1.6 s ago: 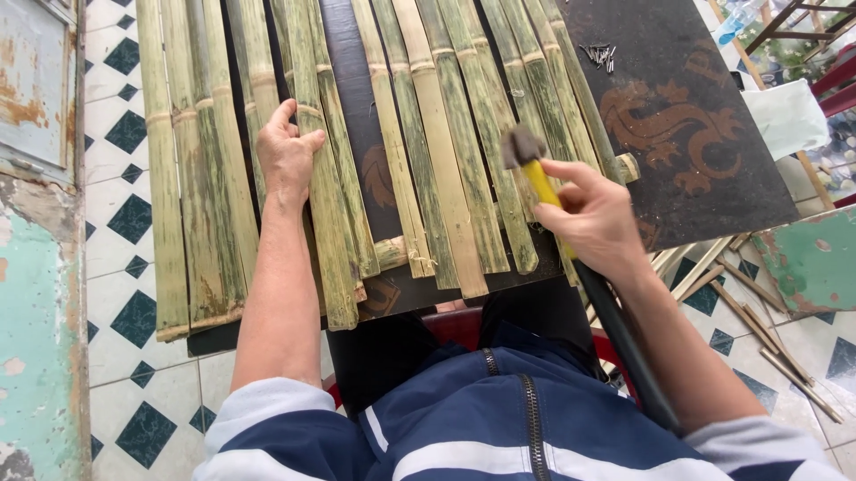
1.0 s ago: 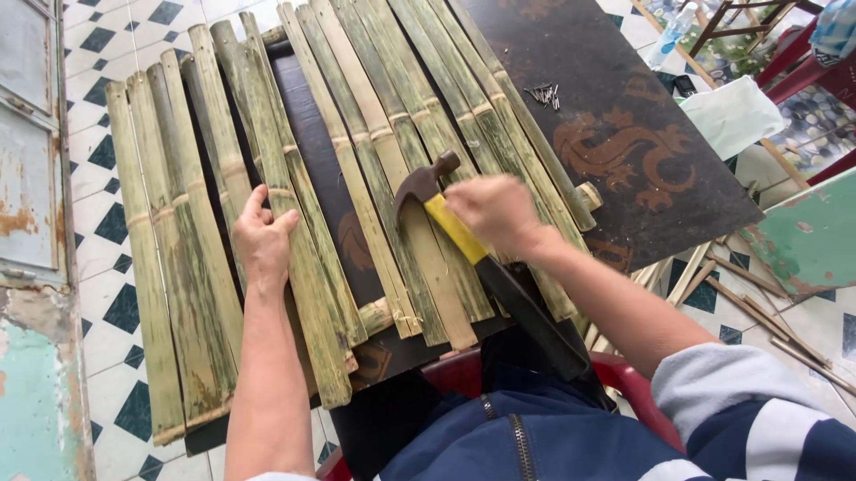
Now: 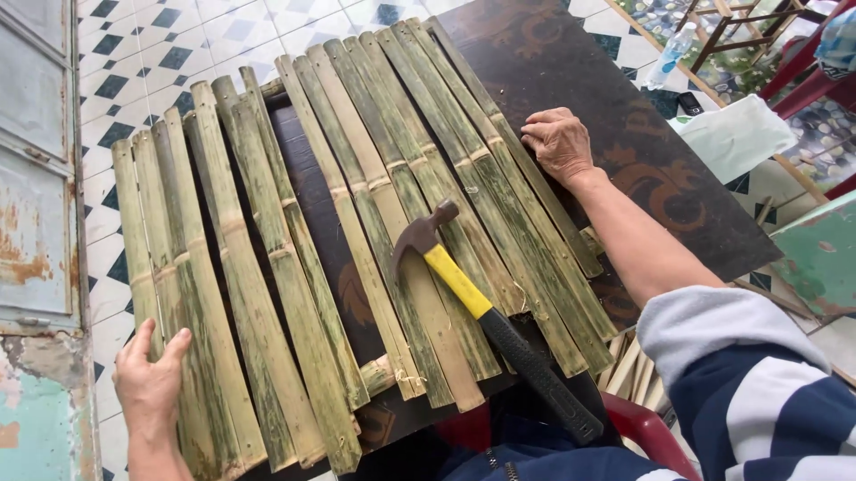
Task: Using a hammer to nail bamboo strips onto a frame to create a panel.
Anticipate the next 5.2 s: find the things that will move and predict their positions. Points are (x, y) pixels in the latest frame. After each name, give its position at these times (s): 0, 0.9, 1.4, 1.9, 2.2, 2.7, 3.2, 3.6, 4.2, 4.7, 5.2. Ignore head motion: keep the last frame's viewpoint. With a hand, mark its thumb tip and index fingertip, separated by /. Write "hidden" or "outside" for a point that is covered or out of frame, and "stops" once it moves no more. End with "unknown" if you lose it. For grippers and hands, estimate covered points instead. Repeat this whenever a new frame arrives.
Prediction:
claw hammer with yellow and black handle: (486, 313) (486, 313) (486, 313) (486, 313) (486, 313) (486, 313) (486, 313) (486, 313) (486, 313) (536, 299) (536, 299)
wide green bamboo strip with pale underside: (286, 265) (286, 265) (286, 265) (286, 265) (286, 265) (286, 265) (286, 265) (286, 265) (286, 265) (286, 265) (366, 210)
narrow dark green bamboo strip: (508, 134) (508, 134) (508, 134) (508, 134) (508, 134) (510, 130) (559, 111) (629, 137) (773, 353) hidden hidden
panel of bamboo strips on a frame: (342, 227) (342, 227) (342, 227) (342, 227) (342, 227) (345, 225) (383, 207) (390, 203) stops
left hand: (185, 331)/(147, 321) (172, 334)/(137, 350) (172, 338)/(159, 337) (169, 338)/(159, 332) (175, 338)/(156, 332) (173, 335)/(138, 345) (204, 312)/(186, 309) (210, 313)/(201, 309) (256, 323)/(231, 304) (392, 302)/(365, 276) (368, 261)/(354, 217)
right hand: (524, 136)/(522, 130) (623, 182)/(625, 165) (627, 178)/(627, 169) (628, 176)/(626, 169) (529, 163)/(542, 137) (495, 162)/(507, 152) (538, 149)/(559, 140) (599, 113)/(602, 119) (763, 373)/(762, 386) (538, 345)/(556, 296) (536, 322)/(543, 292)

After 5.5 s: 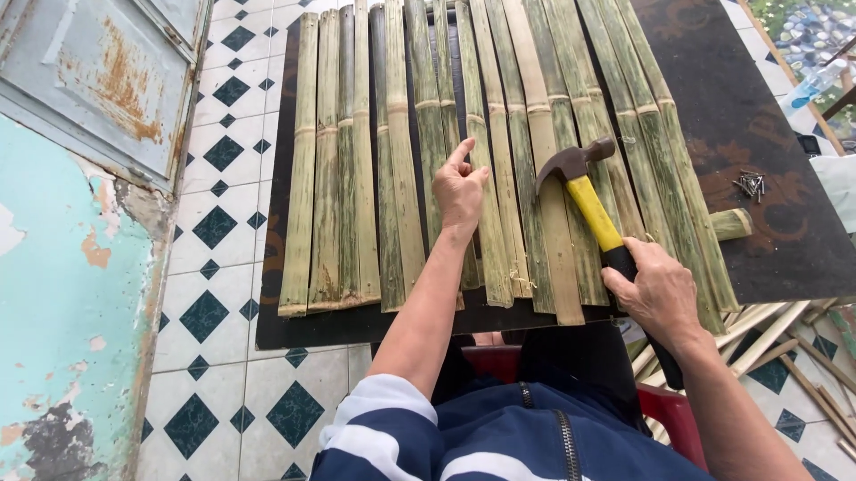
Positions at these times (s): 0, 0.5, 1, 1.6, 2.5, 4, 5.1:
wide green bamboo strip with pale underside: (477, 135) (470, 120) (471, 118) (472, 128) (335, 153) (475, 134) (474, 134)
left hand: (485, 169)/(468, 139) (480, 151)/(464, 126) (475, 157)/(466, 129) (456, 166)/(467, 160) (253, 151)/(263, 150) (490, 196)/(481, 162) (482, 302)/(489, 232)
right hand: (608, 270)/(620, 251) (601, 274)/(622, 244) (600, 271)/(623, 243) (605, 270)/(619, 246) (522, 144)/(509, 125) (475, 145)/(476, 154) (474, 168)/(478, 153)

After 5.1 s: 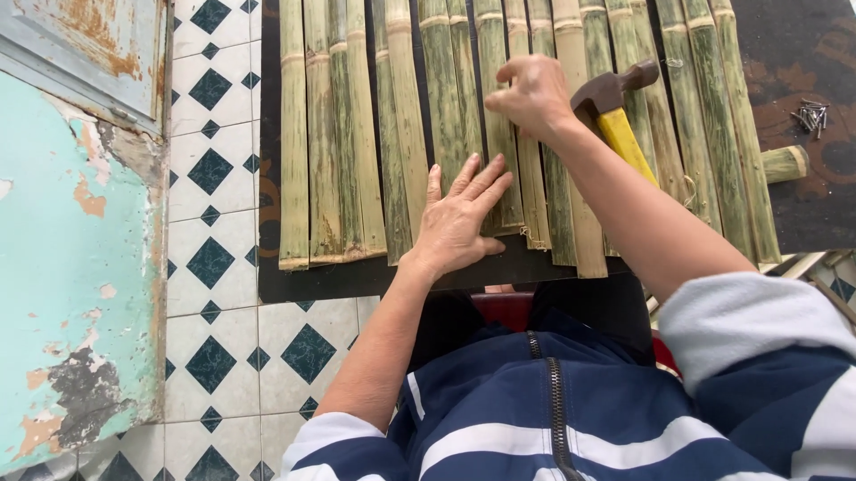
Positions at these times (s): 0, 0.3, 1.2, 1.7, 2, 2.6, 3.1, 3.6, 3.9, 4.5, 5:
wide green bamboo strip with pale underside: (494, 53) (490, 60) (489, 46) (490, 56) (490, 53) (484, 53) (488, 19) (489, 7) (495, 28) (494, 53) (494, 58)
left hand: (499, 251)/(509, 174) (495, 251)/(500, 175) (509, 101)/(494, 90) (510, 87)/(485, 76) (485, 88)/(502, 84) (493, 100)/(504, 115) (476, 89)/(495, 100) (490, 72)/(498, 91) (497, 89)/(490, 105) (487, 114)/(495, 120) (504, 118)/(504, 118)
right hand: (492, 97)/(498, 77) (511, 220)/(493, 169) (503, 226)/(502, 187) (519, 203)/(508, 173) (514, 237)/(484, 190) (506, 173)/(515, 148) (520, 77)/(502, 61) (491, 60)/(503, 41) (497, 79)/(517, 54) (496, 98)/(502, 104) (507, 95)/(500, 106)

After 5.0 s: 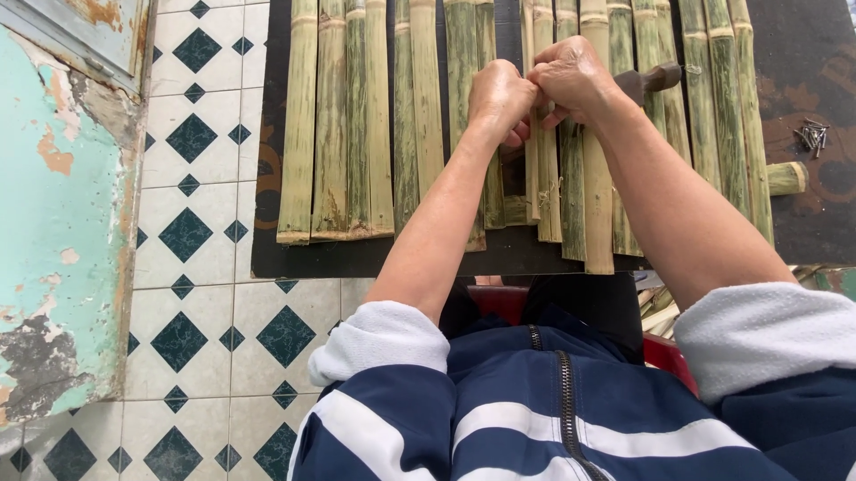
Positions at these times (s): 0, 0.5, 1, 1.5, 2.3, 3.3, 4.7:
claw hammer with yellow and black handle: (659, 191) (659, 191) (659, 191) (659, 191) (674, 214) (675, 270) (740, 285)
wide green bamboo strip with pale underside: (527, 40) (521, 40) (531, 28) (528, 17) (512, 19) (513, 31) (511, 10)
left hand: (531, 103)/(531, 103) (506, 94)/(516, 97) (521, 77)/(515, 82) (524, 75)/(530, 72) (506, 56)/(525, 67) (505, 72)/(530, 80) (505, 39)/(536, 35)
right hand: (533, 82)/(525, 91) (514, 91)/(528, 63) (544, 192)/(548, 173) (539, 178)/(547, 169) (654, 188)/(654, 169) (653, 235)/(600, 231) (717, 243)/(654, 227)

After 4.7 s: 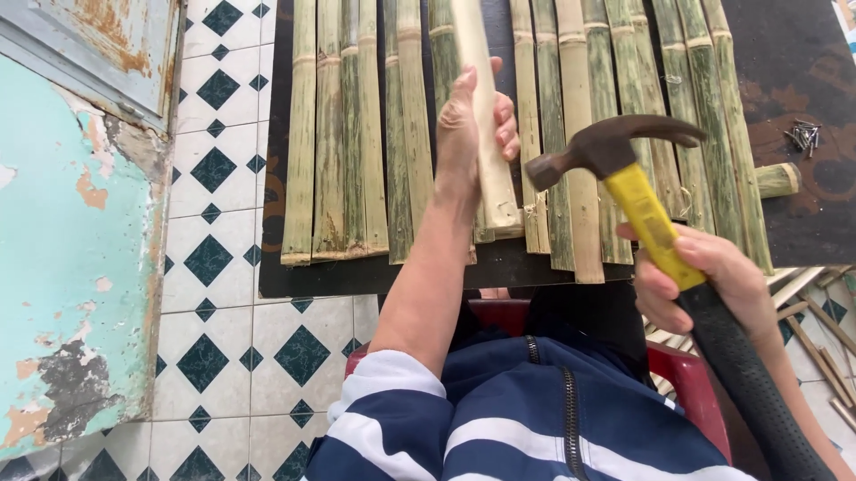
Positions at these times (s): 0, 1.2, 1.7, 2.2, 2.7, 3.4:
claw hammer with yellow and black handle: (693, 287) (718, 283) (689, 288) (677, 294) (677, 296) (696, 292)
wide green bamboo strip with pale underside: (472, 43) (455, 36) (451, 33) (452, 33) (469, 37) (411, 31)
left hand: (468, 69)/(499, 62) (456, 54)/(481, 45) (464, 58)/(483, 49) (460, 56)/(480, 44) (471, 57)/(496, 47) (481, 69)/(469, 45)
right hand: (668, 247)/(613, 235) (702, 243)/(641, 224) (664, 248)/(625, 231) (651, 254)/(605, 245) (654, 257)/(606, 244) (691, 256)/(645, 225)

